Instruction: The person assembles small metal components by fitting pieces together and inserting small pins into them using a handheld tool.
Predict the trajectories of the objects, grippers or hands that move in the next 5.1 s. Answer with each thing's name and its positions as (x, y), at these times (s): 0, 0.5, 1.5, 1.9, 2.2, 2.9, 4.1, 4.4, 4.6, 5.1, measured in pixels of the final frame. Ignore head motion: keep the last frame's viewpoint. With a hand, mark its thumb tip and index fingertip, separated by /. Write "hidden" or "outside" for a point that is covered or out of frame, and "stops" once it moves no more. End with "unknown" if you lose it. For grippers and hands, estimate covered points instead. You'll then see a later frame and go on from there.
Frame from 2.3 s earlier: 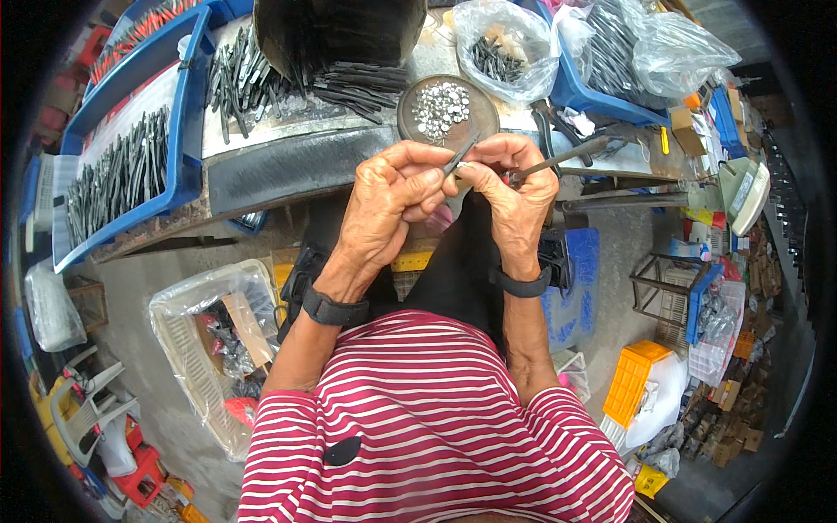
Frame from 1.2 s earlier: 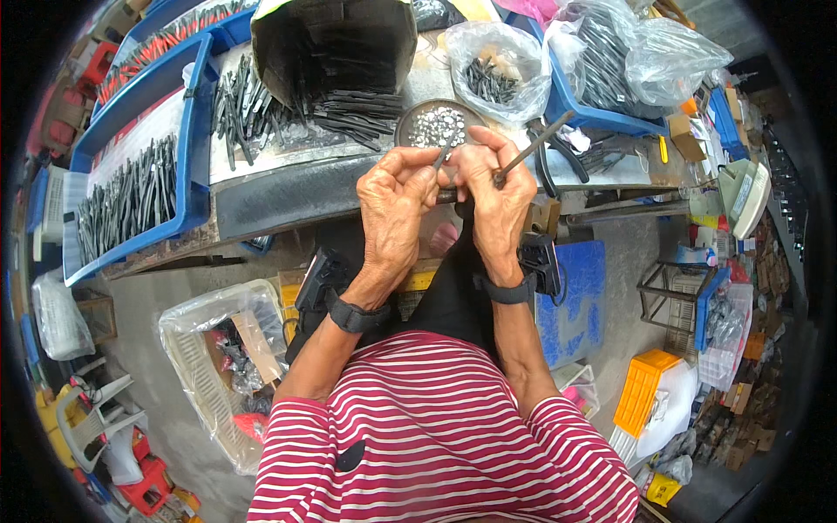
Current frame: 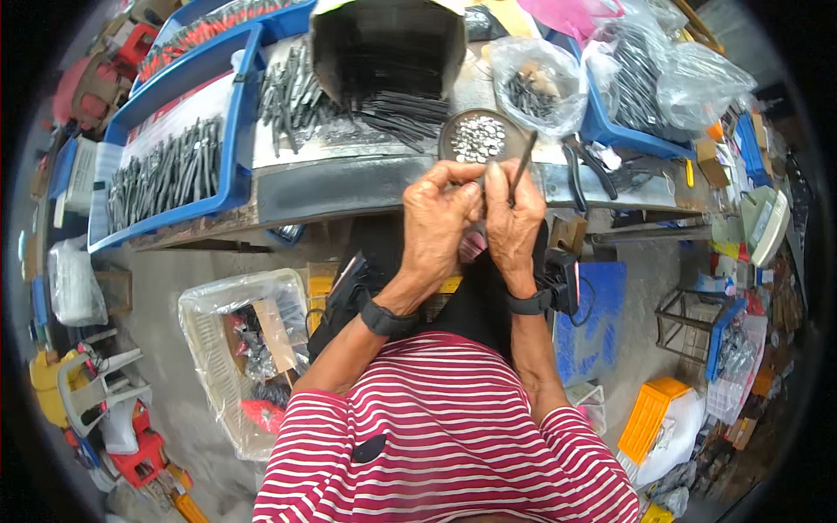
screwdriver with black and red handle: (518, 177) (517, 182) (522, 192) (529, 191) (529, 191) (534, 186) (495, 195) (494, 193) (492, 194) (506, 182)
left hand: (481, 185)/(484, 171) (477, 189)/(483, 176) (284, 102)/(281, 79) (364, 124)/(376, 108) (386, 129)/(399, 117) (387, 136)/(403, 122) (397, 130)/(406, 121) stops
right hand: (492, 169)/(492, 181) (491, 164)/(483, 191) (495, 177)/(484, 198) (503, 177)/(493, 199) (502, 181)/(493, 202) (505, 179)/(500, 192) (489, 199)/(493, 181) (486, 198)/(495, 181) (488, 199)/(492, 182) (492, 193)/(498, 189)

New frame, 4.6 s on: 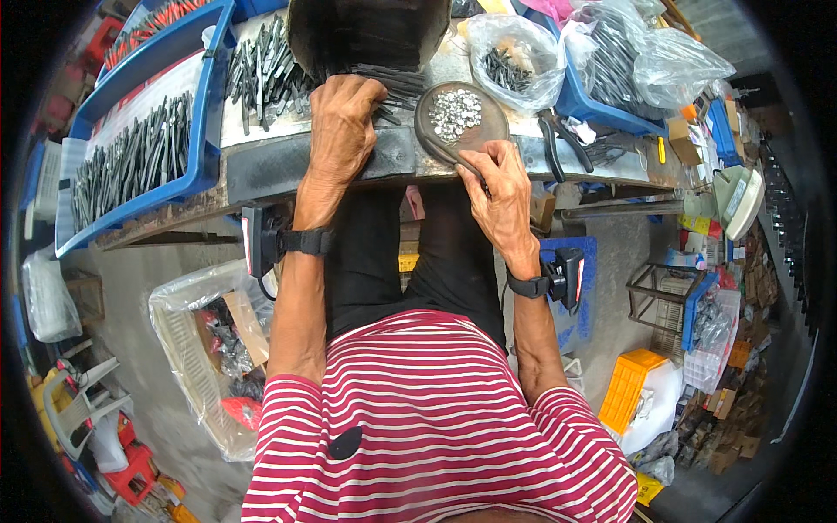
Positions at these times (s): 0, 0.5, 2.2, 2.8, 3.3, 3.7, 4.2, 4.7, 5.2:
screwdriver with black and red handle: (468, 166) (483, 154) (450, 199) (494, 180) (498, 182) (504, 183) (506, 172) (512, 136) (477, 129)
slim black strip component: hidden hidden (426, 174) (441, 179) (445, 178) (451, 181) (451, 160) (438, 159) (439, 166)
left hand: (370, 101)/(379, 93) (369, 102)/(382, 90) (422, 185)/(427, 173) (432, 192)/(436, 178) (437, 194)/(438, 179) (444, 200)/(448, 186) (449, 176)/(447, 162) (436, 170)/(436, 161) (433, 173)/(440, 161)
right hand: (464, 171)/(469, 154) (468, 165)/(474, 161) (438, 196)/(442, 191) (456, 178)/(455, 178) (462, 180)/(459, 177) (464, 180)/(461, 182) (471, 169)/(461, 162) (503, 142)/(498, 123) (494, 145)/(485, 125)

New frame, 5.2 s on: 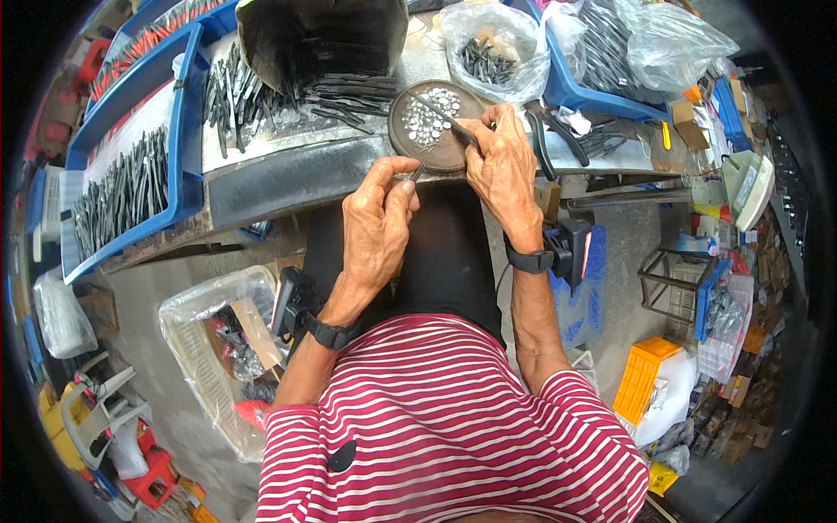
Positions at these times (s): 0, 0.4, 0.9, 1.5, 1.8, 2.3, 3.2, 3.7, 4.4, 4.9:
screwdriver with black and red handle: (459, 128) (462, 145) (475, 157) (496, 167) (499, 170) (497, 172) (505, 146) (510, 137) (482, 52) (506, 72)
slim black strip component: (416, 174) (412, 176) (417, 173) (427, 170) (429, 171) (430, 172) (434, 149) (432, 147) (423, 154) (416, 150)
right hand: (478, 144)/(466, 123) (470, 156)/(467, 139) (460, 172)/(460, 157) (440, 173)/(447, 162) (442, 172)/(450, 159) (443, 174)/(449, 162) (449, 142)/(463, 117) (479, 117)/(469, 114) (487, 77)/(492, 66) (488, 88)/(493, 81)

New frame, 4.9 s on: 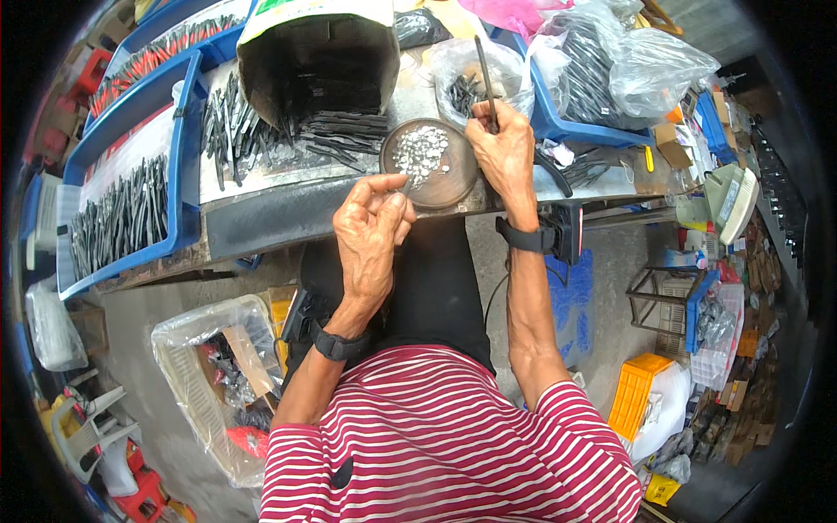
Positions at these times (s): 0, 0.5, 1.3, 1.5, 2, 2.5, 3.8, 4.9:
screwdriver with black and red handle: (492, 107) (448, 205) (508, 206) (505, 205) (504, 207) (501, 210) (469, 200) (457, 158)
slim black strip component: (405, 187) (419, 208) (440, 216) (440, 219) (443, 221) (443, 223) (385, 197) (375, 195)
small dark metal insert piece: hidden (429, 209) (458, 206) (456, 206) (456, 209) (452, 214) (398, 177) hidden
left hand: (404, 194)/(405, 179) (413, 197)/(412, 183) (430, 225)/(436, 210) (431, 230)/(437, 216) (435, 233)/(440, 219) (434, 233)/(439, 221) (375, 206)/(378, 197) (363, 196)/(363, 190)
right hand: (474, 123)/(479, 116) (437, 211)/(432, 196) (478, 191)/(470, 192) (477, 190)/(469, 191) (475, 193)/(466, 195) (469, 198)/(463, 199) (424, 181)/(417, 176) (390, 157)/(398, 150)

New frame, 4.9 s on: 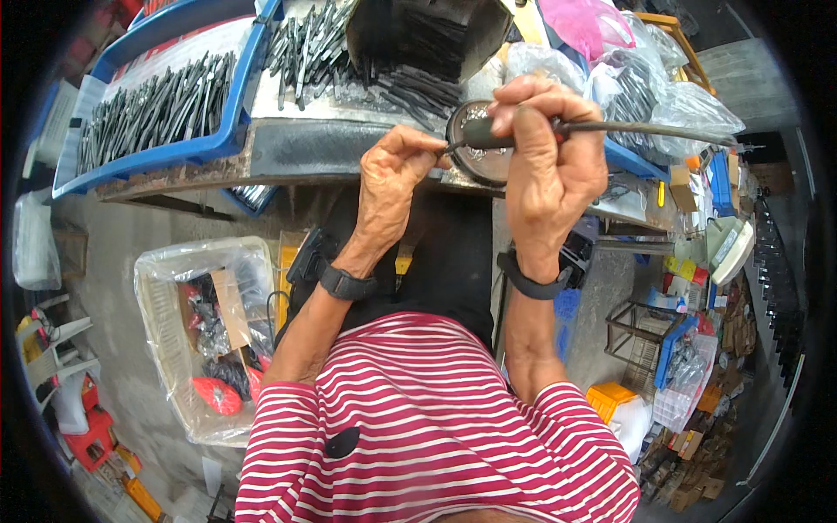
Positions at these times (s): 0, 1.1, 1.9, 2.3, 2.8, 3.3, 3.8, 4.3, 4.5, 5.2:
screwdriver with black and red handle: (575, 127) (542, 180) (521, 180) (513, 179) (511, 168) (513, 179) (527, 184) (520, 179) (487, 165) (485, 182)
slim black strip component: (447, 149) (473, 160) (481, 182) (481, 185) (321, 80) hidden hidden hidden hidden hidden
slim black strip component: hidden hidden hidden hidden hidden hidden hidden hidden (407, 109) (419, 142)
left hand: (437, 147)/(436, 142) (467, 168)/(469, 153) (476, 189)/(484, 171) (476, 191)/(487, 175) (320, 97)/(324, 64) (294, 82)/(294, 48) (386, 103)/(399, 95) (375, 109)/(397, 94) (368, 110)/(395, 92) (405, 129)/(415, 120)
right hand: (521, 109)/(528, 106) (505, 175)/(511, 163) (491, 175)/(491, 178) (499, 165)/(488, 180) (488, 166)/(477, 171) (492, 174)/(484, 182) (509, 173)/(499, 176) (505, 174)/(507, 162) (485, 176)/(493, 159) (482, 183)/(486, 166)

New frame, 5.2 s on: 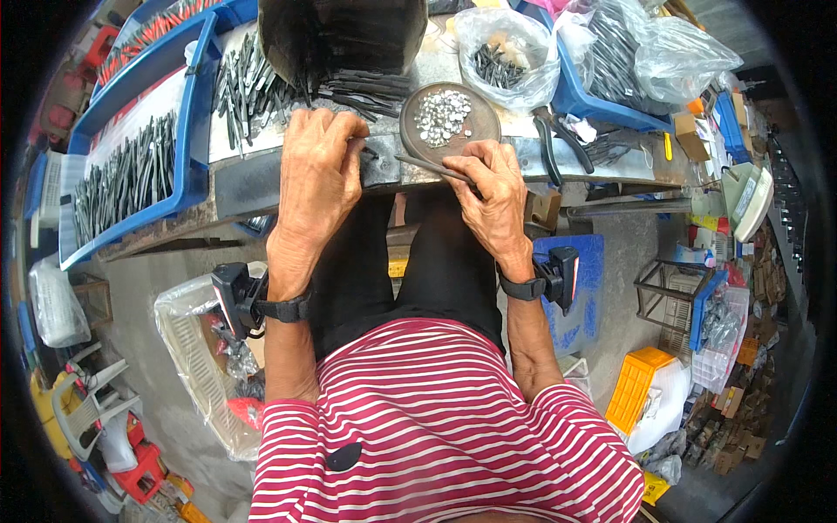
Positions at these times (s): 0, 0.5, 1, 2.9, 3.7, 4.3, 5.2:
screwdriver with black and red handle: (456, 175) (477, 157) (510, 160) (492, 167) (490, 173) (506, 170) (516, 55)
slim black strip component: (368, 152) (372, 147) (423, 178) (439, 180) (442, 177) (446, 171) (435, 164)
left hand: (351, 141)/(357, 130) (393, 152)/(383, 117) (425, 166)/(421, 147) (436, 193)/(436, 185) (436, 191)/(436, 181) (441, 180)/(439, 173) (432, 173)/(436, 169)
right hand: (454, 176)/(452, 158) (459, 162)/(465, 156) (464, 156)/(463, 154) (455, 177)/(459, 162) (454, 175)/(460, 159) (475, 180)/(481, 143) (507, 64)/(510, 61)

